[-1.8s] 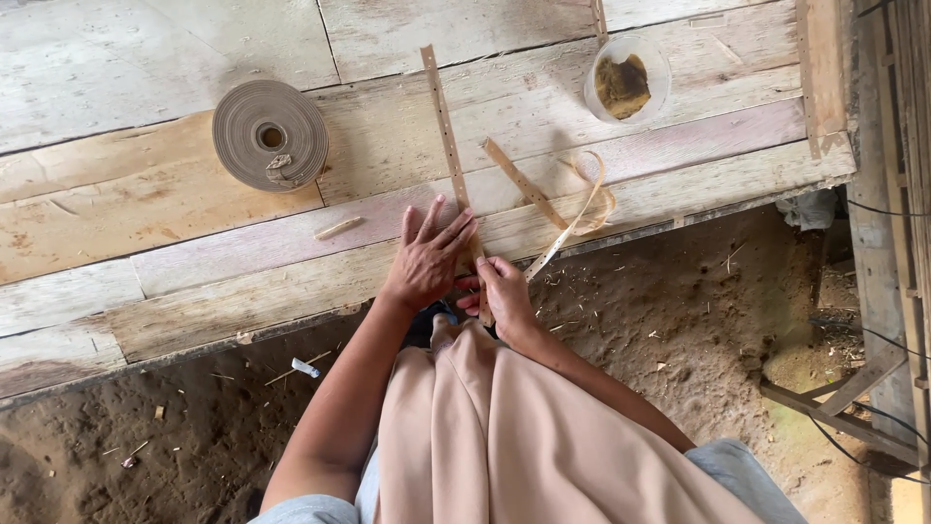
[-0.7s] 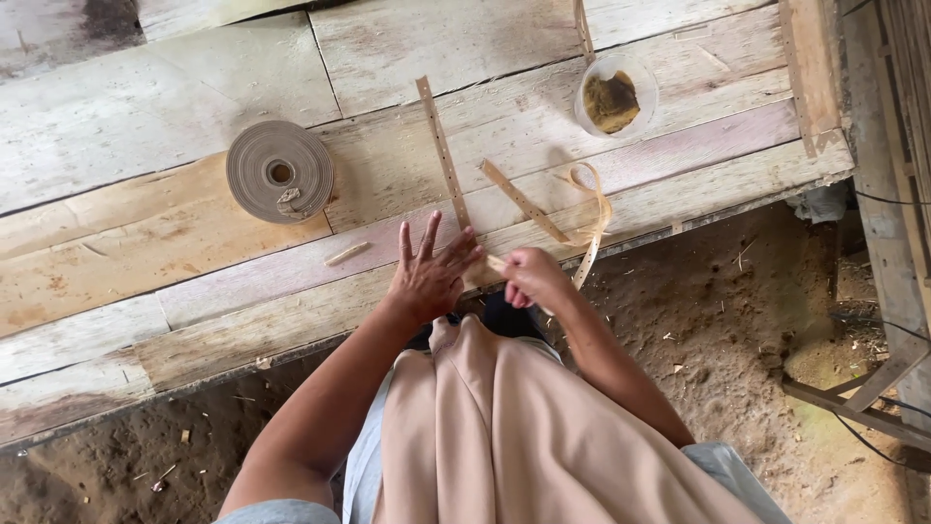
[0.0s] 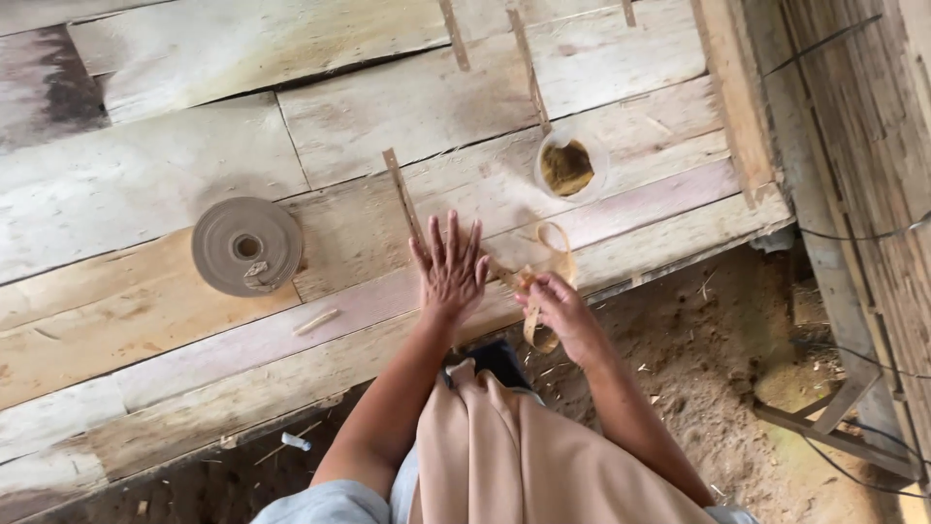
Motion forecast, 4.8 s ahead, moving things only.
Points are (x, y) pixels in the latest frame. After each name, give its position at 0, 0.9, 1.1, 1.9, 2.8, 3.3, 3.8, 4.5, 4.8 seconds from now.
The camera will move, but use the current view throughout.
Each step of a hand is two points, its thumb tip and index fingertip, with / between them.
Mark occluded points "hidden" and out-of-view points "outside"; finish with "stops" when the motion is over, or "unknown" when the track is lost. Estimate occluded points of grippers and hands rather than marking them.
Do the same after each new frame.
long perforated brown tape strip: (541, 288) (580, 223) (552, 221) (614, 173) (541, 251) (490, 233) (570, 178) (471, 177) (506, 179)
left hand: (486, 257)/(480, 222) (543, 266)/(546, 278) (546, 231)/(544, 246) (596, 149)/(612, 169) (501, 238)/(520, 219) (423, 197)/(417, 195) (508, 172)/(502, 171) (410, 116)/(410, 125) (473, 175)/(469, 185)
right hand: (530, 280)/(526, 281) (652, 147)/(655, 137) (626, 179)/(657, 137) (568, 251)/(549, 225) (533, 247)/(534, 257) (525, 264)/(534, 271) (615, 195)/(610, 169) (517, 252)/(531, 212) (555, 220)/(550, 156)

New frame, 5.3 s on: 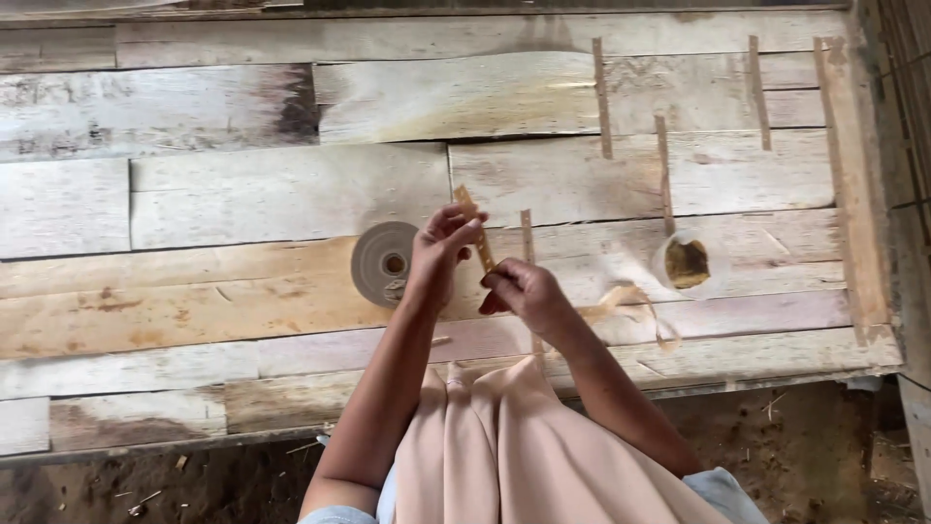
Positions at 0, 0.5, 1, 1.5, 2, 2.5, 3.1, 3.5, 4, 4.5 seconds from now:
long perforated brown tape strip: (487, 262) (438, 218) (447, 204) (449, 208) stops
left hand: (478, 224)/(469, 211) (419, 183)/(416, 181) (442, 151)/(443, 149) (445, 153)/(441, 149) (445, 151)/(440, 147) (445, 165)/(454, 153) (454, 171)/(455, 151) stops
right hand: (493, 277)/(488, 279) (442, 236)/(445, 236) (447, 223)/(438, 233) (450, 224)/(445, 234) (452, 225)/(448, 235) (452, 220)/(447, 230) stops

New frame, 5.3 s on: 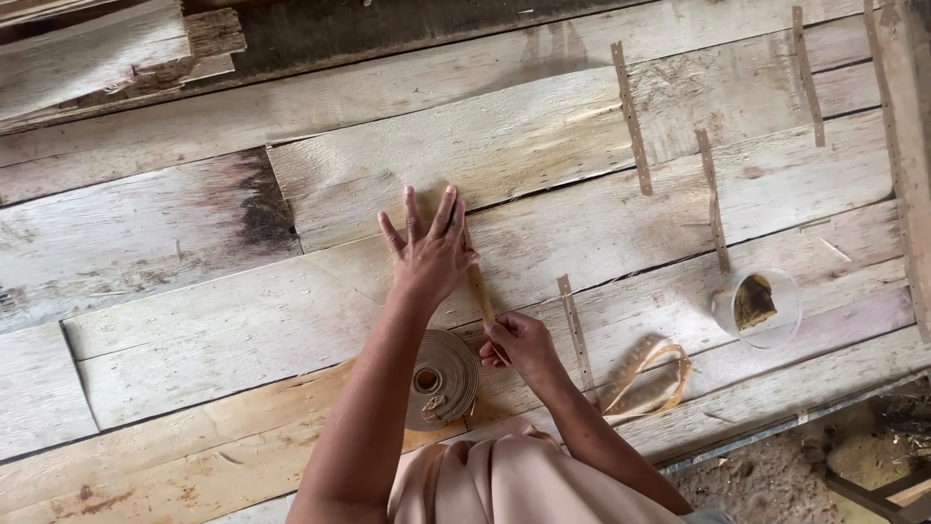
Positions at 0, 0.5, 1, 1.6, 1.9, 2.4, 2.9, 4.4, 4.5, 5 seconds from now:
long perforated brown tape strip: (483, 298) (481, 303) (487, 305) (490, 318) (493, 332) (499, 369) (623, 371) (600, 332) stops
left hand: (474, 254)/(462, 202) (470, 257)/(477, 229) (470, 273)/(471, 228) (478, 284)/(480, 239) (472, 289)/(484, 242) (498, 315)/(486, 250) (494, 333)/(486, 250) (494, 337)/(469, 242) stops
right hand: (487, 324)/(488, 337) (485, 324)/(486, 337) (486, 320)/(486, 331) (487, 332)/(493, 346) (484, 333)/(492, 352) (488, 331)/(489, 349) (493, 341)/(490, 359) (452, 217)/(501, 186) stops

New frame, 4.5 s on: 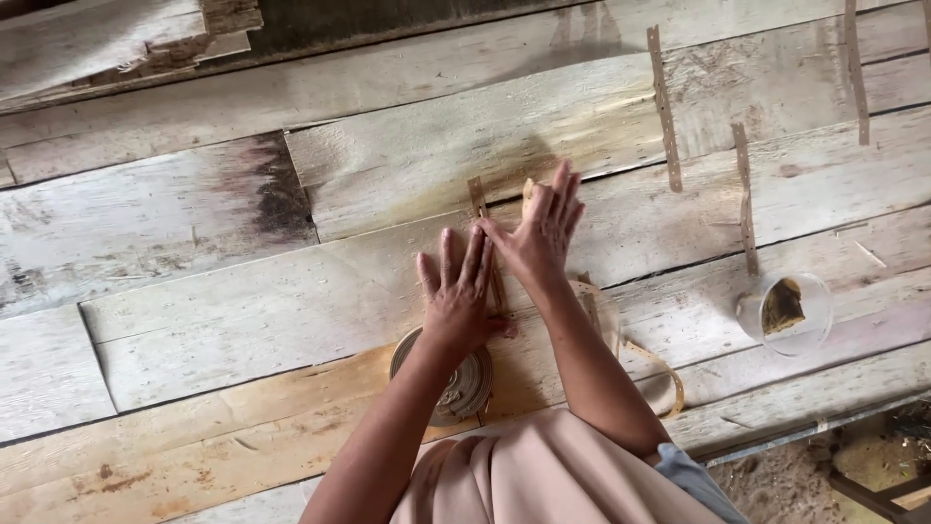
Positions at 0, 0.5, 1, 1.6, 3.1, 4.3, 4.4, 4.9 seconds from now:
brown paper tape roll: (454, 380) (454, 380) (454, 380) (454, 380) (445, 339) (397, 396) stops
long perforated brown tape strip: (618, 338) (622, 335) (616, 292) (632, 301) (596, 346) (584, 352) (589, 359) (572, 347)
left hand: (510, 337)/(487, 241) (511, 339)/(489, 246) (513, 342)/(485, 244) (511, 343)/(483, 243) (449, 336)/(407, 281) (572, 353)/(567, 329) (574, 356)/(570, 335) (575, 329)/(569, 325)
right hand: (478, 215)/(530, 184) (474, 214)/(530, 180) (465, 184)/(519, 152) (492, 247)/(527, 206) (486, 338)/(503, 319) (605, 309)/(545, 273) (616, 311)/(547, 266) (679, 240)/(654, 237)

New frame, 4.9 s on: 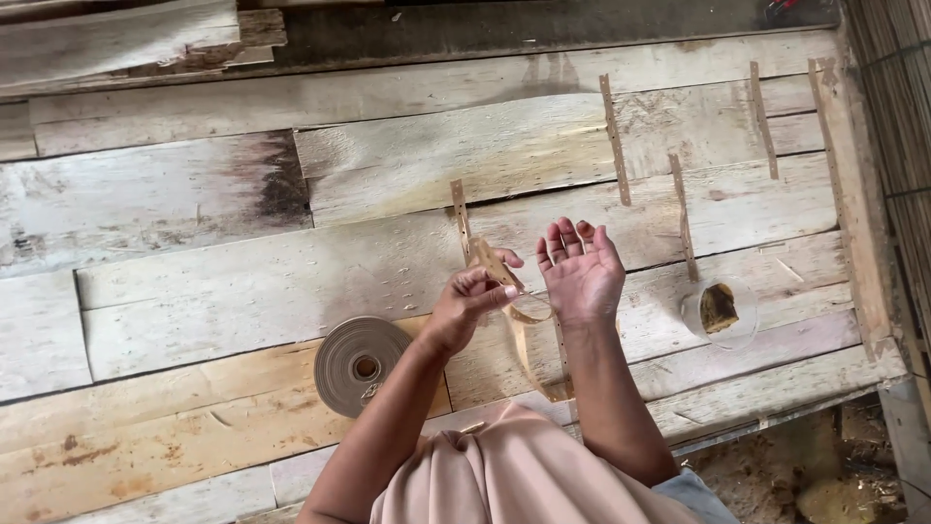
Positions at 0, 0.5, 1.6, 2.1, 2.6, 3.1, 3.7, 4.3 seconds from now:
long perforated brown tape strip: (516, 313) (511, 293) (494, 315) (507, 303) (461, 282) stops
left hand: (518, 296)/(514, 294) (498, 288)/(508, 268) (459, 240)/(467, 230) (421, 237)/(424, 190) (417, 240)/(437, 189) (412, 248)/(444, 200) (410, 251)/(444, 202) (428, 239)/(450, 204)
right hand: (605, 226)/(586, 226) (515, 255)/(513, 250) (484, 289)/(480, 275) (495, 219)/(494, 226) (450, 238)/(449, 248) stops

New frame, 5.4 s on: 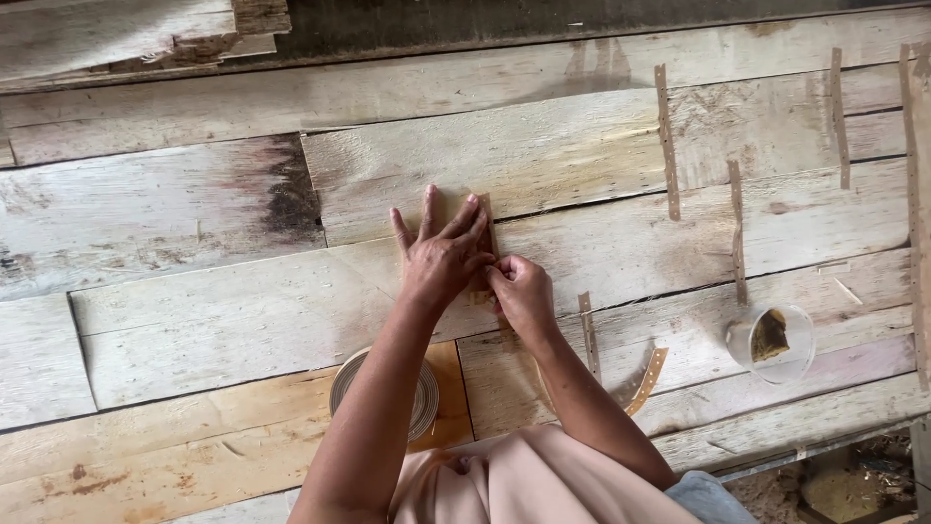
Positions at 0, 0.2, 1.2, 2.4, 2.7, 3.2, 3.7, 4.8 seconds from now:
long perforated brown tape strip: (482, 294) (478, 300) (596, 264) (578, 288) (587, 279) (570, 273) (555, 248) (741, 381)
left hand: (493, 260)/(486, 213) (490, 260)/(486, 213) (489, 266)/(471, 189) (482, 241)/(488, 212) (477, 234)/(482, 206) (434, 233)/(428, 170) (434, 235)/(435, 168) (701, 382)/(692, 371)
right hand: (486, 273)/(487, 281) (485, 272)/(491, 275) (475, 221)/(530, 196) (474, 267)/(518, 234) (486, 272)/(529, 235) (468, 168)/(474, 172) (487, 137)/(496, 113) (875, 372)/(868, 343)

